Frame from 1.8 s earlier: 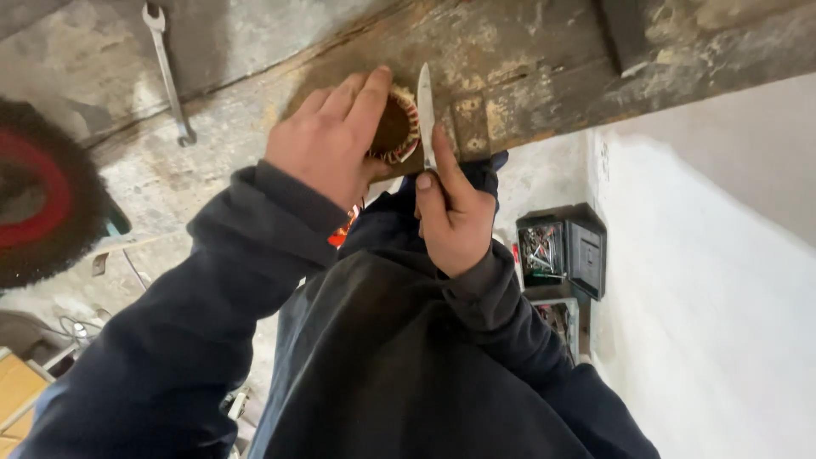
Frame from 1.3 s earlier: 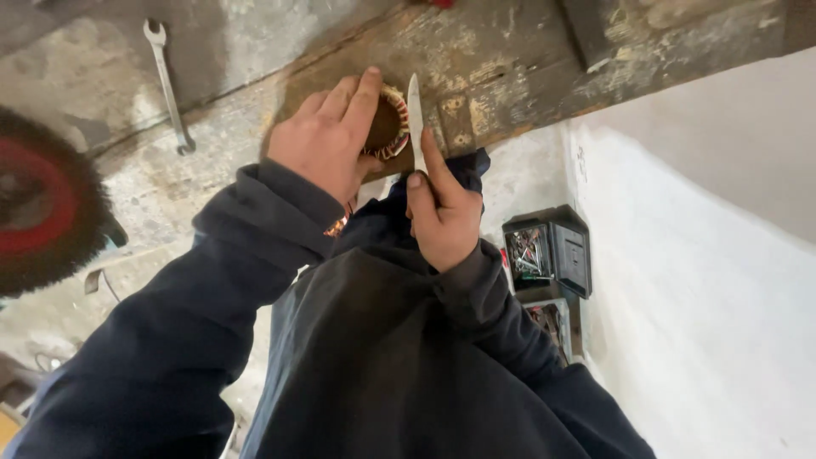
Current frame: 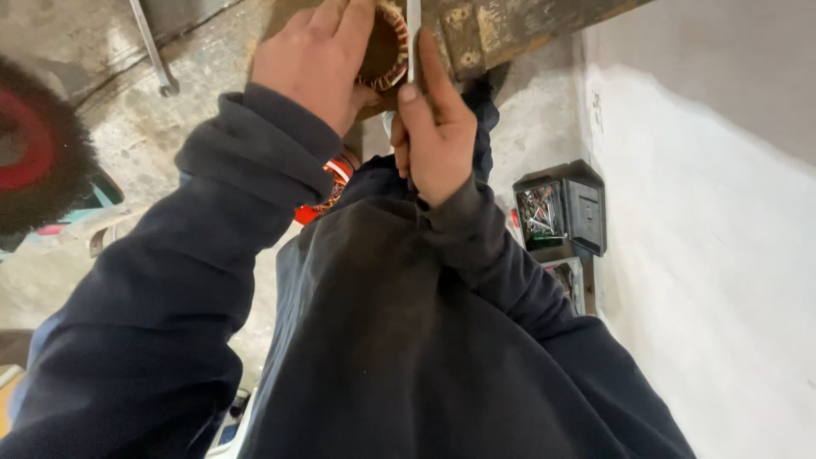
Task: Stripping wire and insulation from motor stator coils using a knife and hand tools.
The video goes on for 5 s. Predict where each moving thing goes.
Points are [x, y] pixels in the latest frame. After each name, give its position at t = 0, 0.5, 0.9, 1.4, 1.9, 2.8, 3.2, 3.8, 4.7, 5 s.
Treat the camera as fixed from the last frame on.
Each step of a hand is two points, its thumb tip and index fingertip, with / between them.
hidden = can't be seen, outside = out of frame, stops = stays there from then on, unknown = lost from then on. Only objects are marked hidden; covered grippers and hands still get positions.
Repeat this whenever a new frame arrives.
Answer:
round motor stator with copper coils: [372, 46] [375, 46] [368, 61] [372, 68] [383, 69] [388, 80] [385, 78] [383, 77] [388, 81] [388, 84]
knife with dark handle: [413, 54] [455, 69] [469, 122] [434, 124] [426, 91] [427, 84] [427, 93] [424, 82] [428, 94] [424, 88]
left hand: [368, 92]/outside [377, 95]/outside [376, 92]/[398, 52] [377, 70]/[381, 65] [402, 115]/[393, 11] [402, 124]/[398, 25] [404, 124]/[396, 19] [401, 121]/[390, 20] [402, 125]/[396, 24] [406, 126]/[401, 29]
right hand: [412, 94]/[424, 40] [448, 113]/[467, 61] [468, 157]/[479, 110] [440, 166]/[441, 113] [425, 135]/[435, 82] [427, 127]/[438, 71] [420, 136]/[439, 81] [423, 127]/[438, 74] [426, 141]/[439, 88] [425, 135]/[439, 83]

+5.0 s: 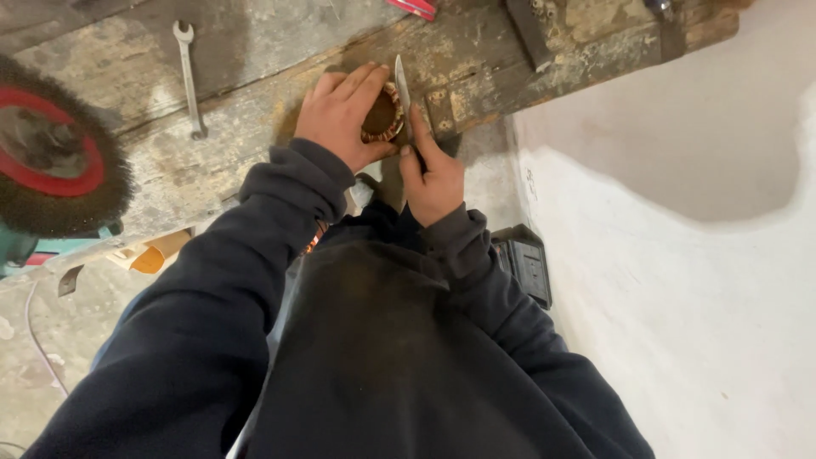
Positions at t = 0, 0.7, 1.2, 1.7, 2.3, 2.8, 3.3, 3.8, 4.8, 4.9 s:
round motor stator with copper coils: [376, 112] [381, 104] [384, 93] [383, 110] [432, 123] [440, 112] [424, 109] [432, 117] [432, 107] [433, 104]
knife with dark handle: [407, 115] [413, 104] [458, 157] [443, 155] [494, 110] [461, 77] [458, 71] [469, 69] [466, 56] [467, 53]
left hand: [391, 148]/[386, 67] [399, 137]/[389, 58] [394, 134]/[410, 72] [387, 139]/[402, 110] [451, 125]/[446, 99] [446, 95]/[441, 79] [432, 69]/[420, 66] [434, 82]/[423, 75] [450, 62]/[426, 44] [452, 68]/[424, 46]
right hand: [409, 154]/[419, 110] [409, 140]/[422, 98] [454, 187]/[467, 151] [450, 187]/[450, 160] [511, 139]/[502, 107] [446, 126]/[468, 107] [448, 120]/[472, 101] [460, 124]/[472, 98] [459, 112]/[470, 86] [456, 112]/[474, 88]

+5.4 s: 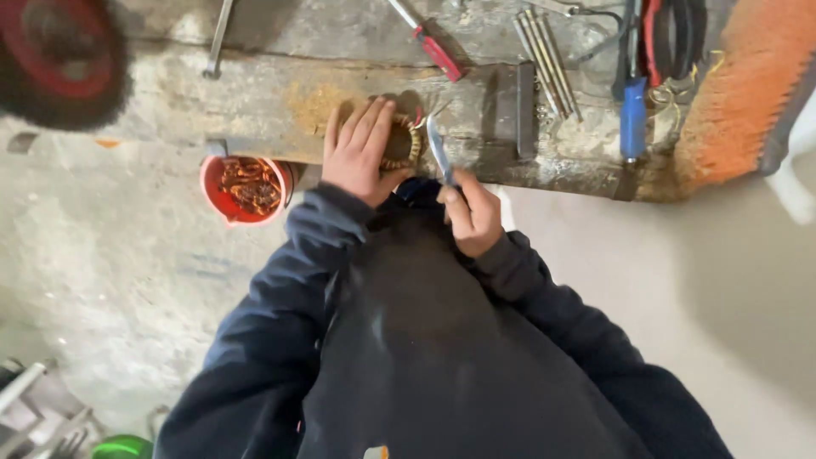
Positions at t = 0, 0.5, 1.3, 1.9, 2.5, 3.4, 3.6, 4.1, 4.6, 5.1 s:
round motor stator with copper coils: [395, 142] [421, 140] [430, 145] [431, 137] [432, 140] [428, 135] [429, 132] [428, 130] stops
knife with dark handle: [441, 158] [452, 142] [462, 150] [463, 142] [462, 141] [460, 136] [462, 136] [460, 130] [461, 132] [458, 119]
left hand: [411, 171]/[381, 97] [429, 180]/[424, 106] [445, 173]/[426, 104] [446, 172]/[429, 102] [447, 170]/[427, 101] [443, 168]/[423, 95] [443, 167]/[422, 91] [441, 164]/[423, 89] stops
right hand: [447, 191]/[448, 166] [459, 180]/[465, 149] [468, 188]/[475, 150] [466, 191]/[472, 152] [468, 191]/[472, 154] [457, 182]/[468, 145] [454, 180]/[469, 144] [453, 173]/[467, 139] [456, 174]/[470, 139] [459, 163]/[470, 123]

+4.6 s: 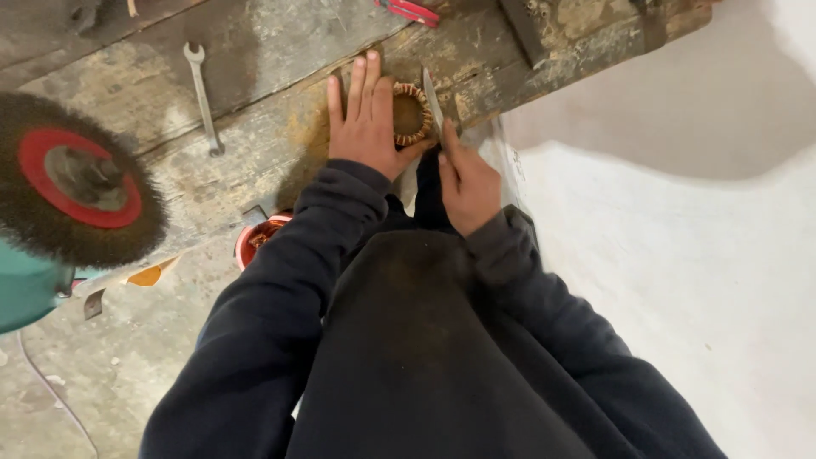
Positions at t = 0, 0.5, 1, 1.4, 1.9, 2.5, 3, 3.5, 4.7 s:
round motor stator with copper coils: [403, 115] [403, 113] [397, 116] [393, 118] [394, 131] [396, 140] [397, 135] [397, 133] [392, 130]
knife with dark handle: [436, 112] [429, 100] [437, 127] [448, 147] [455, 152] [424, 138] [435, 140] [428, 127] [423, 127]
left hand: [424, 142]/[385, 76] [426, 144]/[386, 74] [425, 143]/[381, 77] [418, 144]/[375, 78] [407, 160]/[387, 95] [416, 160]/[385, 103] [418, 156]/[385, 100] [419, 163]/[384, 100] [418, 145]/[375, 97]
right hand: [442, 156]/[446, 117] [442, 144]/[442, 102] [453, 164]/[449, 125] [462, 180]/[460, 147] [468, 181]/[467, 145] [437, 173]/[435, 132] [444, 171]/[443, 133] [434, 163]/[439, 121] [422, 160]/[432, 120]

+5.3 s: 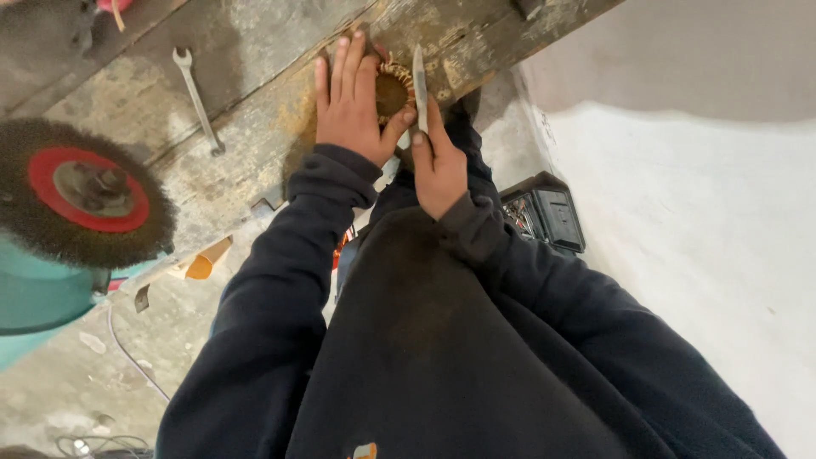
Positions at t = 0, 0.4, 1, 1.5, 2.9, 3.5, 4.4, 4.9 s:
round motor stator with copper coils: [388, 93] [375, 91] [386, 98] [386, 104] [378, 105] [376, 93] [377, 91] [387, 75]
knife with dark handle: [421, 102] [407, 86] [412, 102] [421, 98] [407, 94] [411, 90] [459, 124] [436, 86]
left hand: [414, 107]/[372, 56] [406, 106]/[356, 60] [404, 131]/[364, 68] [408, 136]/[357, 73] [397, 125]/[347, 71] [392, 116]/[342, 62] [385, 130]/[387, 48] [409, 123]/[387, 36]
right hand: [419, 137]/[431, 94] [409, 122]/[421, 81] [420, 141]/[426, 97] [427, 134]/[435, 88] [413, 135]/[422, 85] [418, 130]/[424, 80] [466, 157]/[468, 118] [446, 122]/[443, 77]

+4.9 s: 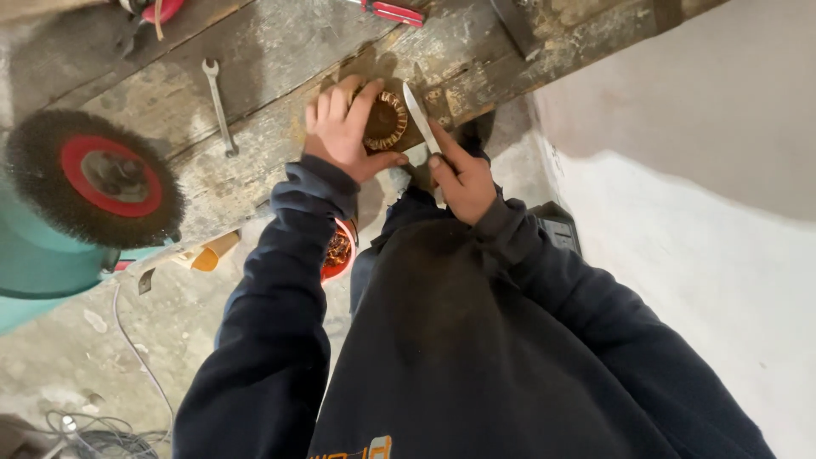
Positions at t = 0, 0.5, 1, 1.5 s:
knife with dark handle: [425, 130] [428, 117] [418, 101] [414, 95]
left hand: [400, 163]/[378, 88] [408, 141]/[386, 78] stops
right hand: [434, 162]/[432, 122] [438, 151]/[437, 112] [426, 146]/[428, 100] [423, 140]/[428, 93]

